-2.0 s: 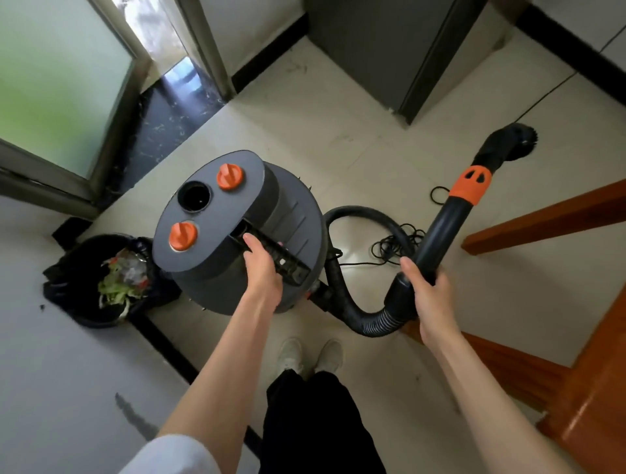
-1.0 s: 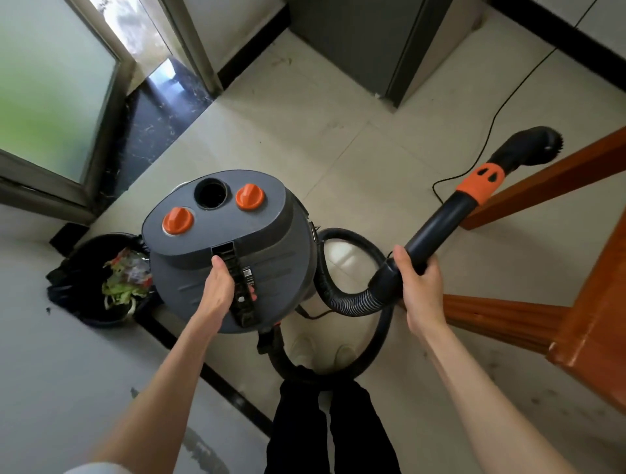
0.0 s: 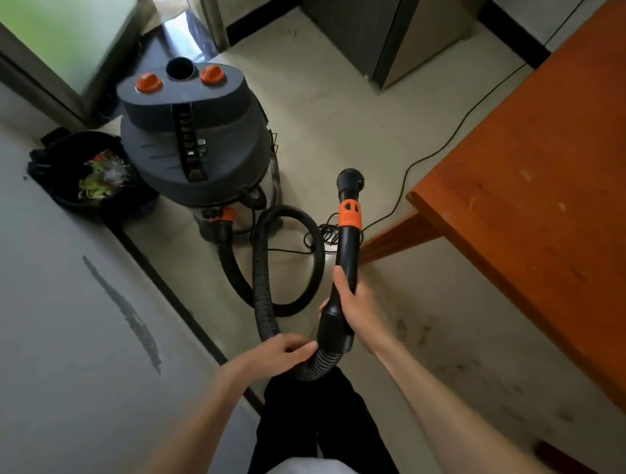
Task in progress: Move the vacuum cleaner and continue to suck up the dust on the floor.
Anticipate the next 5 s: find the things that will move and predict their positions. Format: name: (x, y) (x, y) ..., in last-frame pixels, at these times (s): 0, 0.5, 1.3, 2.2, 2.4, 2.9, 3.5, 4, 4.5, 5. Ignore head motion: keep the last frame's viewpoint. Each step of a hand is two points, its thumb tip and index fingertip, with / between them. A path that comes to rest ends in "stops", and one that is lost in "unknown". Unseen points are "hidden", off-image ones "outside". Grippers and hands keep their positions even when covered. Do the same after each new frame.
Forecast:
black and orange vacuum wand with hose: (348, 250) (373, 314) (390, 330) (406, 311) (405, 311) (416, 316) (404, 322) (377, 340) (374, 338) (382, 331)
left hand: (316, 343)/(319, 358) (346, 326)/(349, 328) (386, 317)/(388, 320) (406, 298)/(403, 302) (404, 298)/(401, 302) (415, 304)/(414, 310) (402, 310)/(400, 313) (370, 322)/(375, 330) (369, 319)/(372, 327) (382, 314)/(383, 322)
right hand: (329, 266)/(327, 281) (371, 333)/(374, 347) (393, 341)/(392, 353) (409, 315)/(399, 323) (407, 315)/(398, 324) (417, 320)/(407, 328) (406, 328)/(396, 329) (376, 351)/(379, 358) (375, 342)/(374, 355) (381, 333)/(378, 344)

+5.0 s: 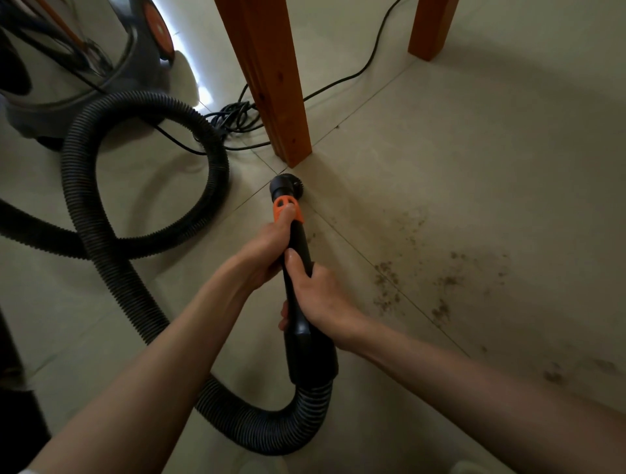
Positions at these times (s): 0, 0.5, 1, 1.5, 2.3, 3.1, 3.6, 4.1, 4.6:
black and orange vacuum wand with hose: (297, 249) (311, 282) (322, 254) (363, 241) (342, 268) (391, 272) (326, 285) (353, 311) (351, 352)
left hand: (301, 208)/(305, 231) (309, 239)/(316, 265) (325, 214)/(330, 237) (370, 199)/(372, 226) (344, 228)/(349, 253) (400, 228)/(401, 258) (333, 247)/(334, 269) (354, 265)/(361, 291) (354, 301)/(361, 331)
right hand: (284, 248)/(282, 283) (299, 284)/(293, 321) (313, 251)/(306, 284) (358, 238)/(343, 274) (333, 272)/(321, 309) (386, 275)/(366, 318) (318, 288)/(310, 321) (345, 316)/(335, 362) (345, 360)/(332, 402)

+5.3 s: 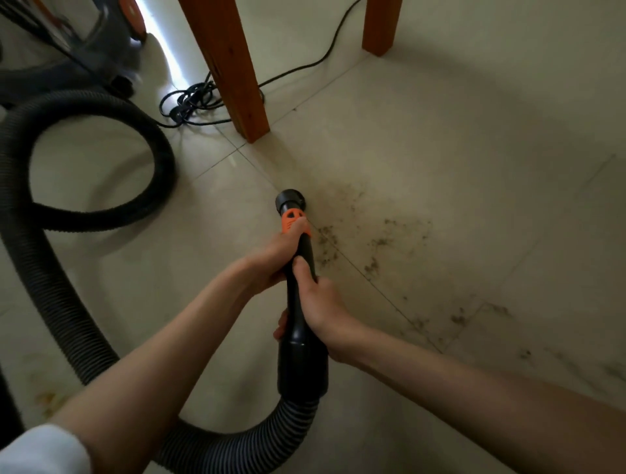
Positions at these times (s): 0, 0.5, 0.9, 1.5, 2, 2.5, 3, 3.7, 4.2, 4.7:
black and orange vacuum wand with hose: (300, 257) (326, 252) (329, 260) (348, 243) (378, 245) (382, 234) (405, 267) (472, 307) (409, 274) (389, 277)
left hand: (309, 223)/(311, 245) (333, 219)/(336, 241) (333, 220)/(337, 247) (358, 209)/(358, 235) (387, 208)/(390, 235) (393, 195)/(394, 229) (418, 227)/(417, 258) (490, 265)/(484, 301) (419, 233)/(417, 263) (394, 234)/(394, 263)
right hand: (292, 257)/(282, 291) (320, 251)/(308, 285) (324, 262)/(310, 298) (345, 243)/(328, 278) (374, 245)/(355, 273) (381, 236)/(354, 261) (406, 271)/(373, 297) (475, 308)/(433, 330) (410, 271)/(383, 302) (388, 271)/(368, 308)

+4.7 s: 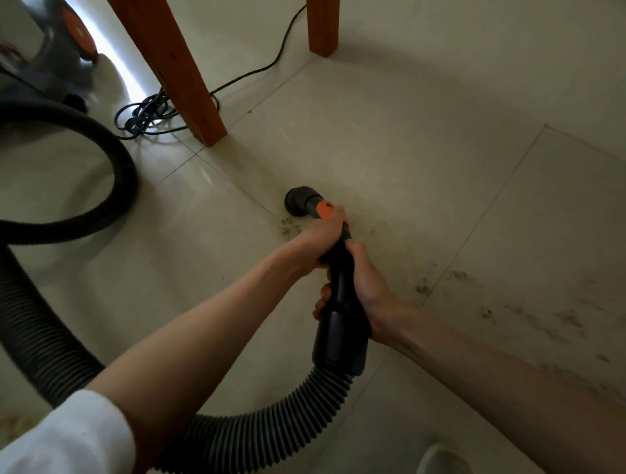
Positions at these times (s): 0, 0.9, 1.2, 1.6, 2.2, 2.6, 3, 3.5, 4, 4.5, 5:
black and orange vacuum wand with hose: (340, 248) (323, 277) (326, 299) (319, 306) (335, 294) (320, 305) (338, 309) (326, 315) (279, 321) (323, 310) (294, 324)
left hand: (344, 210)/(347, 237) (322, 239)/(328, 260) (325, 259)/(330, 282) (318, 269)/(323, 289) (336, 253)/(342, 279) (319, 267)/(323, 285) (338, 269)/(344, 293) (323, 276)/(329, 295) (270, 281)/(278, 297) (323, 272)/(327, 292) (305, 272)/(312, 292)
right hand: (335, 240)/(320, 277) (314, 271)/(304, 315) (320, 299)/(310, 350) (311, 307)/(306, 345) (328, 292)/(316, 334) (310, 302)/(306, 351) (332, 308)/(317, 350) (319, 314)/(317, 372) (271, 317)/(282, 369) (318, 312)/(315, 363) (286, 330)/(269, 364)

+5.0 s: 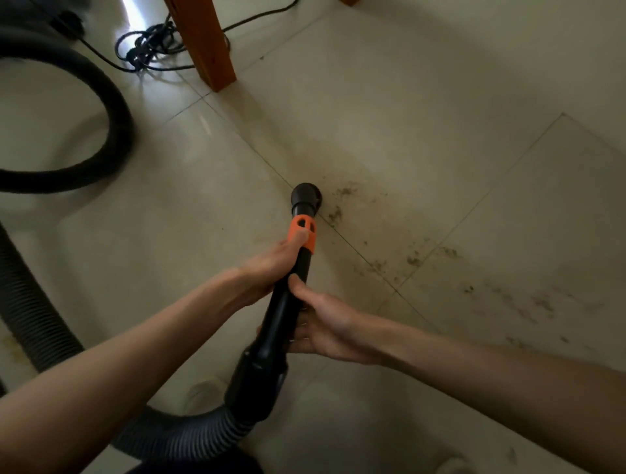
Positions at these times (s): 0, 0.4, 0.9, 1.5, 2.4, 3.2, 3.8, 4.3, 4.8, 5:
black and orange vacuum wand with hose: (291, 277) (244, 328) (249, 335) (257, 329) (222, 313) (225, 283) (222, 295) (256, 324) (271, 277) (275, 263)
left hand: (306, 230)/(311, 250) (259, 282)/(259, 304) (268, 298)/(261, 330) (276, 296)/(269, 331) (233, 272)/(240, 311) (240, 244)/(240, 284) (247, 258)/(234, 299) (282, 290)/(267, 331) (292, 242)/(285, 284) (296, 230)/(289, 270)
right hand: (284, 280)/(265, 310) (260, 247)/(252, 276) (264, 263)/(258, 277) (278, 250)/(267, 269) (231, 227)/(224, 249) (240, 210)/(229, 233) (248, 223)/(231, 244) (284, 250)/(269, 271) (290, 207)/(279, 229) (295, 196)/(286, 219)

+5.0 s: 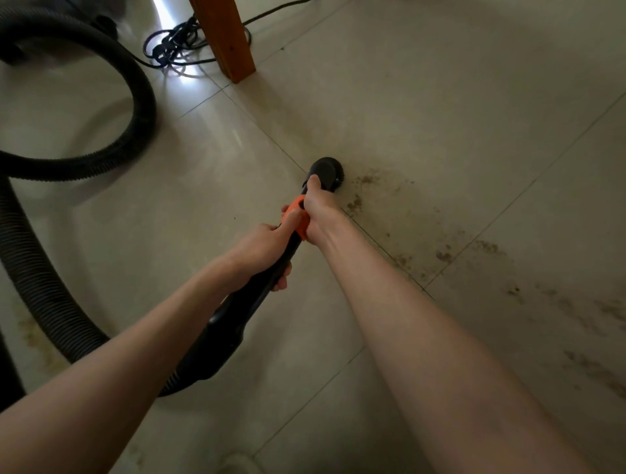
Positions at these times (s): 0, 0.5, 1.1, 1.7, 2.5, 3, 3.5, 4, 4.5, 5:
black and orange vacuum wand with hose: (284, 249) (299, 219) (283, 252) (321, 228) (275, 268) (280, 299) (289, 287) (319, 257) (343, 243) (349, 236)
left hand: (305, 209)/(297, 256) (326, 179)/(312, 222) (309, 214)/(294, 260) (353, 188)/(333, 235) (302, 230)/(283, 275) (303, 260)/(287, 307) (316, 247)/(302, 297) (347, 217)/(330, 267) (379, 205)/(353, 249) (384, 199)/(357, 243)
right hand: (309, 179)/(297, 202) (326, 155)/(314, 175) (313, 185)/(300, 207) (354, 166)/(339, 187) (307, 200)/(292, 223) (316, 225)/(296, 249) (322, 214)/(308, 238) (349, 189)/(337, 210) (378, 180)/(367, 198) (385, 173)/(370, 193)

